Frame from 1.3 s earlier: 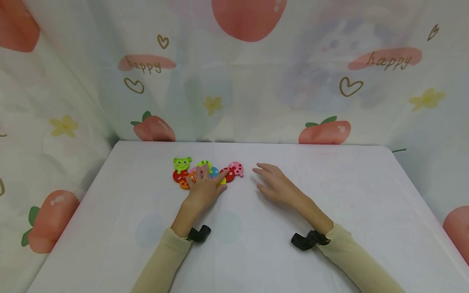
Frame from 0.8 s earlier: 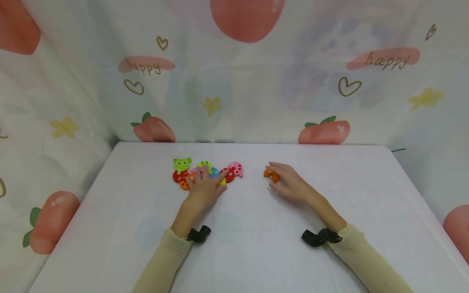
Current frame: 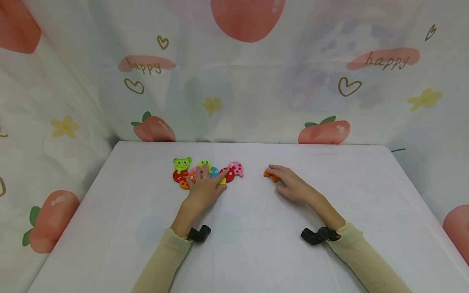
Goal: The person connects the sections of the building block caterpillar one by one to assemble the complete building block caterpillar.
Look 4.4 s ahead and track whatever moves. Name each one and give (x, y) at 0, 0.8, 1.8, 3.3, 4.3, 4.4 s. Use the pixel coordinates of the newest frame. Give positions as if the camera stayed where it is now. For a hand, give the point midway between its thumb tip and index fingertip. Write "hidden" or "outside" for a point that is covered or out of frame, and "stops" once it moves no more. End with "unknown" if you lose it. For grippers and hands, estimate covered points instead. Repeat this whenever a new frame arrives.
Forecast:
orange caterpillar block section: (271, 175) (268, 183) (269, 184) (245, 176) stops
right hand: (281, 177) (274, 186) (275, 189) (252, 179) (249, 180) (249, 180)

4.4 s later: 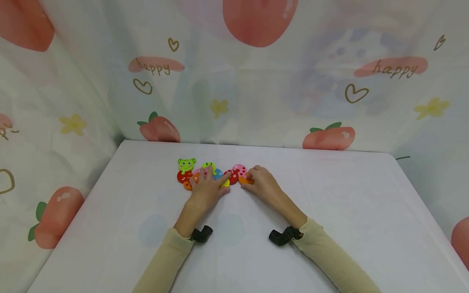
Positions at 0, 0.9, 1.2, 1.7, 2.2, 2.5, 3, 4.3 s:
colorful building block caterpillar: (213, 174) (215, 175) (221, 175) (240, 179) stops
orange caterpillar block section: (246, 179) (249, 180) (256, 181) (275, 185) stops
left hand: (237, 181) (203, 175) (209, 176) (227, 179) stops
right hand: (253, 183) (256, 184) (262, 185) (281, 189) stops

